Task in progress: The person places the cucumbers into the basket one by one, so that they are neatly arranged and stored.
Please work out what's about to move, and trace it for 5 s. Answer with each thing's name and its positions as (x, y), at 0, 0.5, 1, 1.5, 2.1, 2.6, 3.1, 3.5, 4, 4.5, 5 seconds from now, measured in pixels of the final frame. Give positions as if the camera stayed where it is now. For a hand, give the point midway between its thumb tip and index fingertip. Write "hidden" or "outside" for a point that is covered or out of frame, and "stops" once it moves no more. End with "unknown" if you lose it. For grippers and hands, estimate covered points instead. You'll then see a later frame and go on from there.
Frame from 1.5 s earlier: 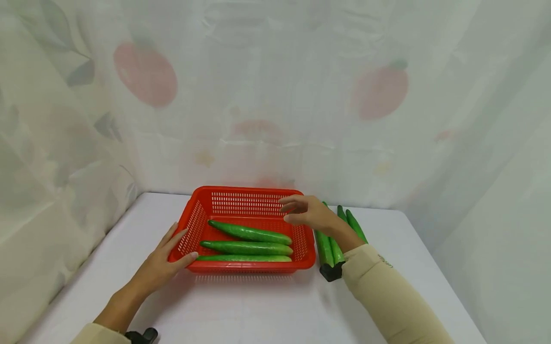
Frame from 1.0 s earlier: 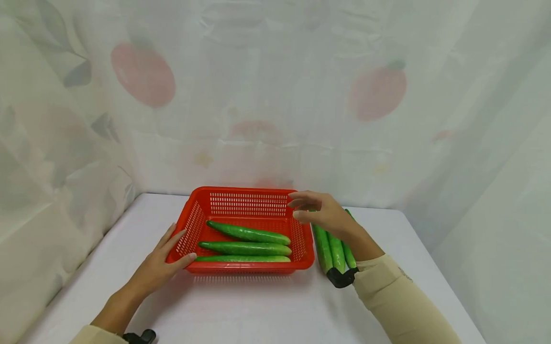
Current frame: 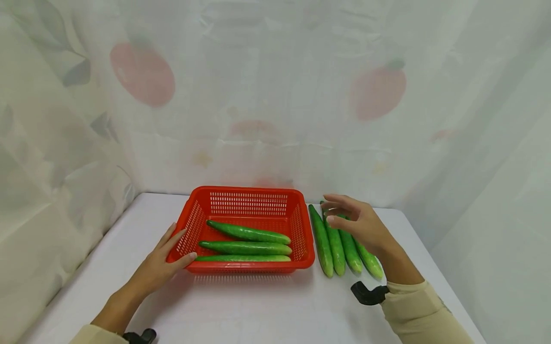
green cucumber: (365, 251) (365, 251) (365, 251) (365, 251) (365, 251) (365, 251) (365, 251) (365, 251) (362, 243) (362, 240) (370, 240)
right hand: (321, 209) (336, 214) (354, 220) (367, 228) (374, 235) (374, 242) (372, 251) (369, 252) (364, 256) (371, 255) (383, 254)

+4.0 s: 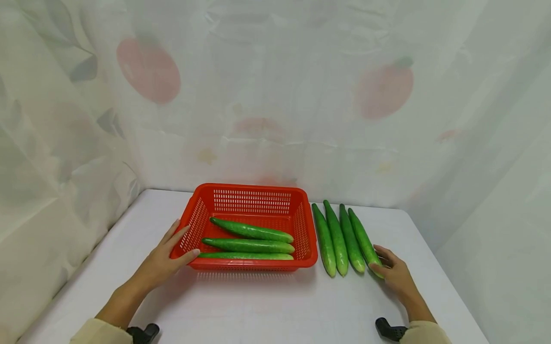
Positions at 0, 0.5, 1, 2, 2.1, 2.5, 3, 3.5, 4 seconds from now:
green cucumber: (365, 243) (366, 240) (373, 241) (378, 219) (374, 216) (363, 208) (340, 199) (316, 198) (290, 201)
right hand: (367, 256) (374, 256) (386, 255) (394, 232) (393, 230) (386, 223) (368, 215) (342, 209) (317, 209)

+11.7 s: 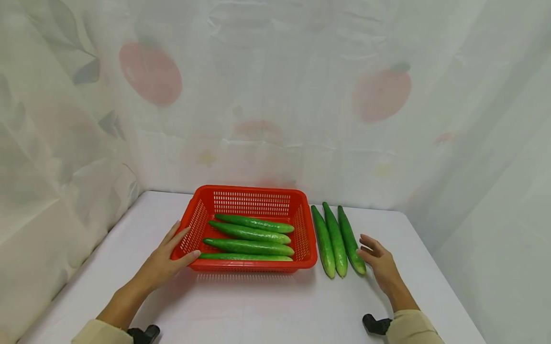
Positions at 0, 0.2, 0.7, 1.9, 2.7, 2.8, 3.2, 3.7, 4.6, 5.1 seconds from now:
green cucumber: (350, 241) (350, 241) (351, 240) (358, 233) (361, 225) (360, 222) (354, 213) (339, 205) (303, 192) (283, 190)
right hand: (354, 245) (353, 247) (350, 250) (368, 245) (379, 237) (380, 235) (377, 226) (368, 215) (333, 198) (311, 193)

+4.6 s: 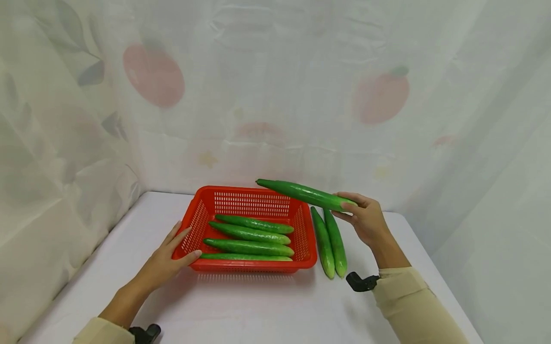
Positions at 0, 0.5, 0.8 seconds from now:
green cucumber: (307, 194) (286, 192) (277, 191)
right hand: (332, 199) (311, 194) (300, 191)

